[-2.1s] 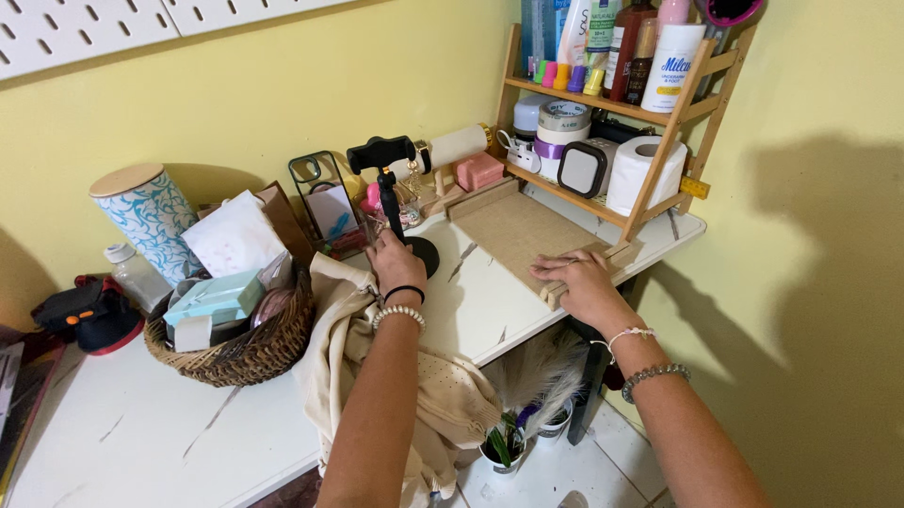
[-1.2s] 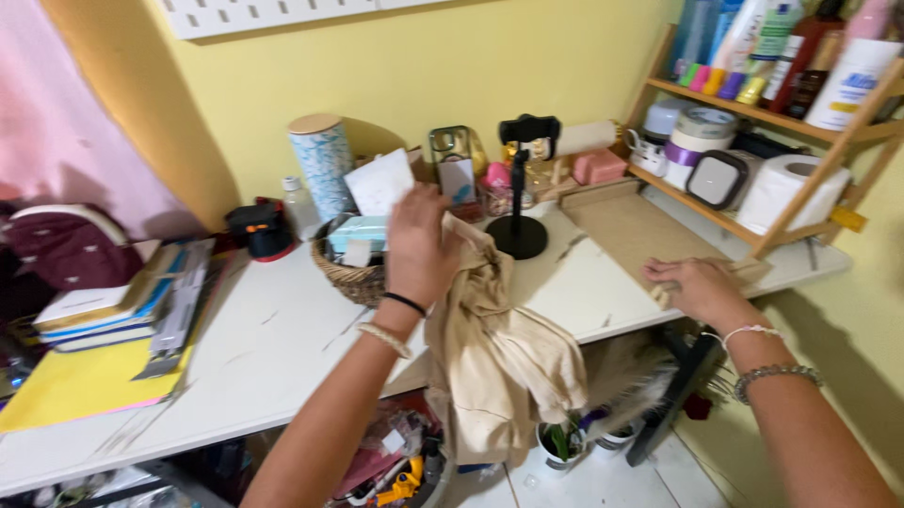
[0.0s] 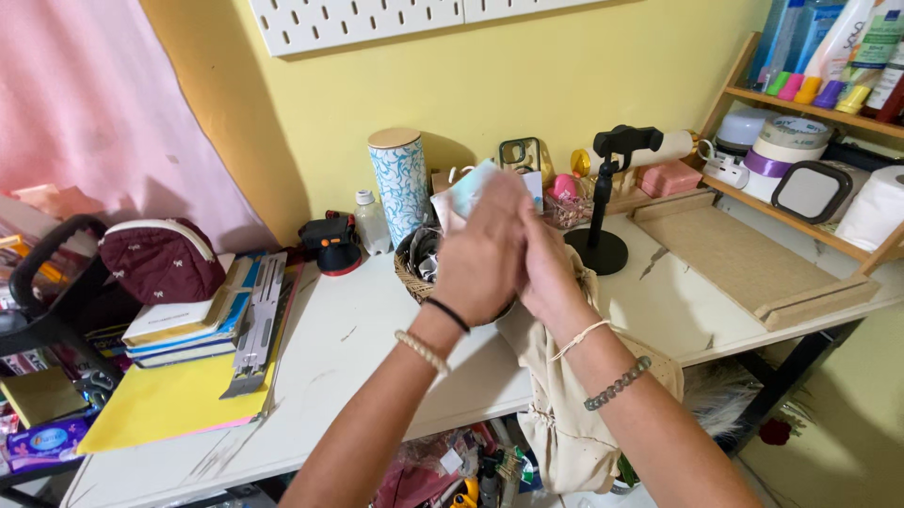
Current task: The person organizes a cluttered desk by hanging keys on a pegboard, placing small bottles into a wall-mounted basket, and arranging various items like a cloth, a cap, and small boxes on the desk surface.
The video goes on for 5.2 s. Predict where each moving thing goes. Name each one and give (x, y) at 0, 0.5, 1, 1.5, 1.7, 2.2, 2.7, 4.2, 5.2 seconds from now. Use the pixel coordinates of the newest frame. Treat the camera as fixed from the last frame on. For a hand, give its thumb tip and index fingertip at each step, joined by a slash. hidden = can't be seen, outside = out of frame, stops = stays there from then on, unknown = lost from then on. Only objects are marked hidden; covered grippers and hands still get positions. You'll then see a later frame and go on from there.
light blue gift box: (473, 190) (552, 241) (718, 239) (788, 220) (786, 213) (765, 191) (788, 184) stops
pink gift box: (670, 174) (670, 174) (670, 174) (670, 174) (670, 174) (670, 174) (664, 188) (689, 180) (770, 223)
pink gift box: (670, 188) (670, 188) (670, 188) (670, 188) (670, 188) (670, 188) (659, 202) (681, 200) (763, 248)
left hand: (520, 231)/(519, 190) (518, 226)/(505, 180) (692, 280)/(640, 225) (665, 225)/(658, 209) (699, 256)/(684, 208) (680, 230)/(665, 212) (647, 245)/(638, 216) (629, 238)/(631, 228) (638, 229)/(631, 220)
right hand: (531, 197)/(503, 196) (577, 231)/(550, 238) (693, 244)/(698, 240) (745, 251)/(740, 247) (741, 265)/(739, 243) (709, 216)/(718, 203) (657, 208)/(684, 190) (685, 199)/(706, 190) (738, 257)/(808, 231)

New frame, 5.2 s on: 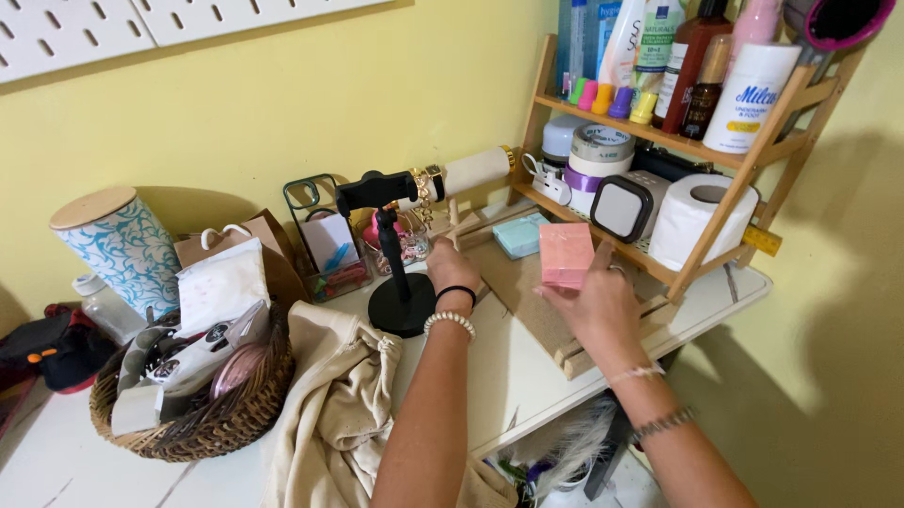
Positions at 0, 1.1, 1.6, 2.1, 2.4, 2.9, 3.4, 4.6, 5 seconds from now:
pink gift box: (566, 248) (568, 252) (555, 250) (555, 247) (554, 255) (538, 246) (589, 277) (574, 281) (574, 281)
pink gift box: (565, 277) (569, 285) (548, 280) (546, 276) (545, 286) (530, 275) (547, 260) (537, 253) (537, 253)
left hand: (461, 257)/(453, 248) (485, 263)/(470, 234) (484, 263)/(467, 222) (481, 264)/(469, 223) (462, 261)/(465, 238) (457, 253)/(452, 226) (548, 291)/(507, 254) (497, 266)/(492, 251) (475, 257)/(462, 253)
right hand: (542, 292)/(608, 250) (569, 299)/(587, 221) (544, 297)/(578, 228) (543, 295)/(603, 227) (558, 292)/(610, 242) (534, 277)/(560, 200) (570, 311)/(611, 265) (541, 203)/(540, 211) (597, 230)/(590, 232)

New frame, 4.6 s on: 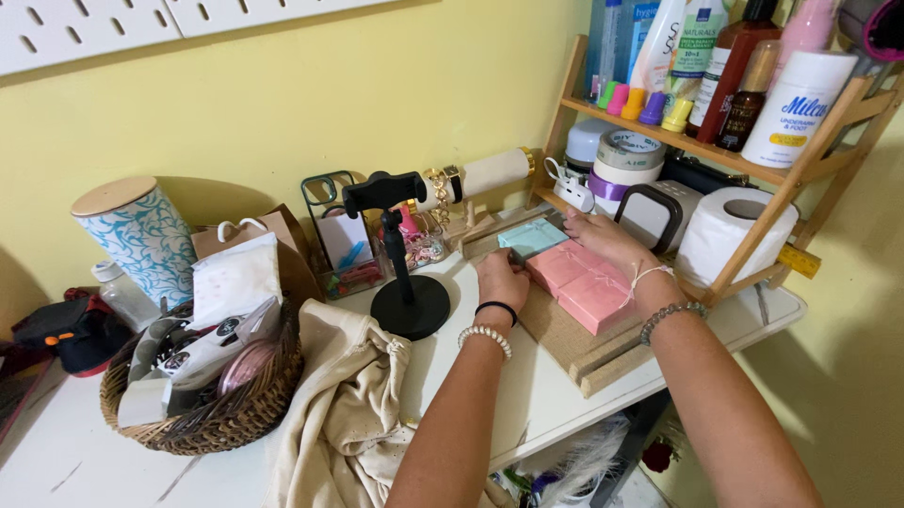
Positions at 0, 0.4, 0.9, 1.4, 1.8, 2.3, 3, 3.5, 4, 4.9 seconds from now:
white fabric pouch: (236, 279) (236, 279) (236, 279) (236, 279) (236, 279) (191, 292) (147, 309) (147, 309) (72, 294) (49, 316)
left hand: (520, 273)/(516, 257) (498, 263)/(484, 258) (496, 260)/(492, 257) (502, 268)/(498, 264) (526, 279)/(517, 270) (143, 335)/(121, 326) (31, 369)/(42, 382) (61, 334)/(88, 298) outside/(24, 296) (58, 372)/(65, 341)
right hand: (569, 209)/(566, 217) (631, 239)/(621, 242) (648, 305)/(647, 275) (588, 316)/(594, 278) (582, 316)/(598, 280) (497, 293)/(503, 275) (97, 494)/(175, 373) (171, 347)/(207, 318) (113, 320)/(146, 269) (58, 326)/(91, 324)

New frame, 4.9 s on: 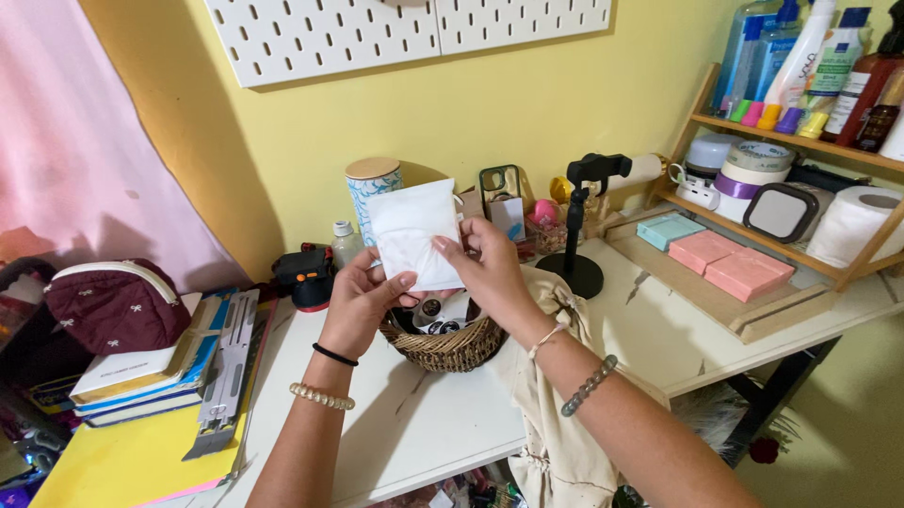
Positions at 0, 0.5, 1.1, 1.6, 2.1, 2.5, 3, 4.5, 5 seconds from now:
white fabric pouch: (415, 236) (428, 220) (362, 256) outside outside outside outside stops
roll of black round stickers with loose strip: (441, 313) (441, 313) (441, 313) (441, 313) (441, 313) (441, 313) (431, 287) (414, 275) (297, 200)
left hand: (406, 275)/(403, 257) (369, 245)/(378, 243) (332, 271)/(331, 283) outside outside (233, 323)/(243, 327) (457, 319)/(416, 293) (393, 261)/(399, 245) (265, 208)/(267, 196)
right hand: (435, 239)/(442, 243) (447, 207)/(449, 217) (388, 244)/(385, 241) (141, 405)/(149, 394) (119, 458)/(156, 446) (240, 409)/(237, 392) (500, 306)/(495, 278) (516, 323)/(496, 303) (518, 320)/(500, 295)

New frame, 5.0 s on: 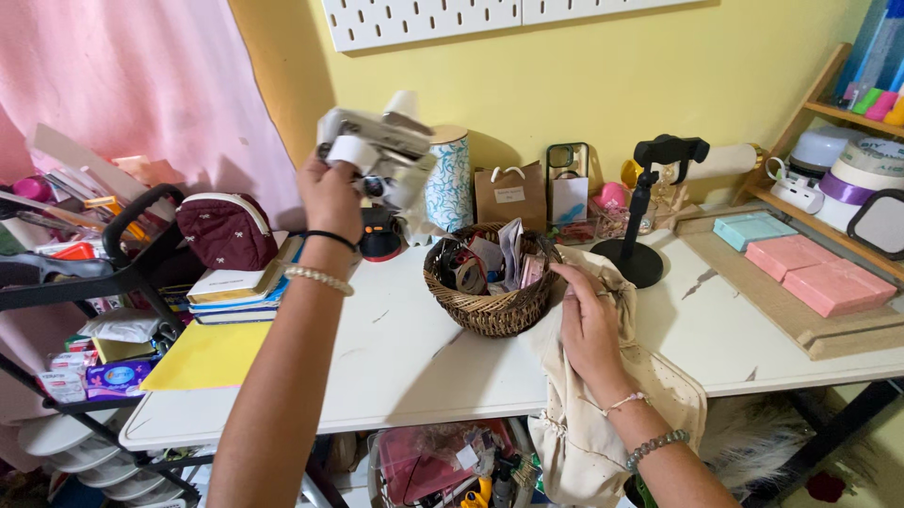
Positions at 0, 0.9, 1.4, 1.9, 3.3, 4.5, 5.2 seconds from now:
roll of black round stickers with loose strip: (379, 152) (398, 283) (432, 277) stops
round pink container: (531, 271) (531, 271) (531, 271) hidden (564, 223) outside outside
small white printed card: (510, 244) (510, 244) (511, 207) (494, 239) hidden hidden hidden
left hand: (351, 157)/(354, 147) (375, 270)/(372, 254) (393, 305)/(400, 258) (398, 288)/(397, 256) (422, 262)/(435, 239) outside outside
right hand: (571, 295)/(557, 268) (539, 250)/(544, 246) (525, 204)/(532, 199) (517, 231)/(504, 230) (580, 221)/(589, 195) outside outside

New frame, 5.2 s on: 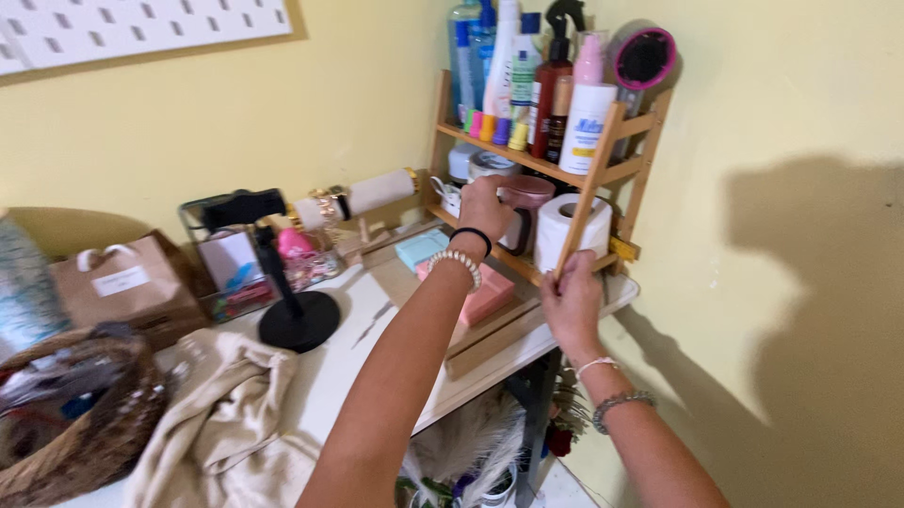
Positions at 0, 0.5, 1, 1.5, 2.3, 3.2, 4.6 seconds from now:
round pink container: (525, 189) (475, 183) hidden hidden hidden hidden hidden
left hand: (505, 199)/(512, 181) (173, 256)/(151, 279) (60, 413)/(29, 378) (30, 370)/(13, 365) outside outside outside
right hand: (547, 273)/(567, 271) (291, 293)/(306, 272) (63, 423)/(62, 431) (65, 408)/(51, 391) outside (72, 200)/(88, 208) (76, 267)/(94, 267)

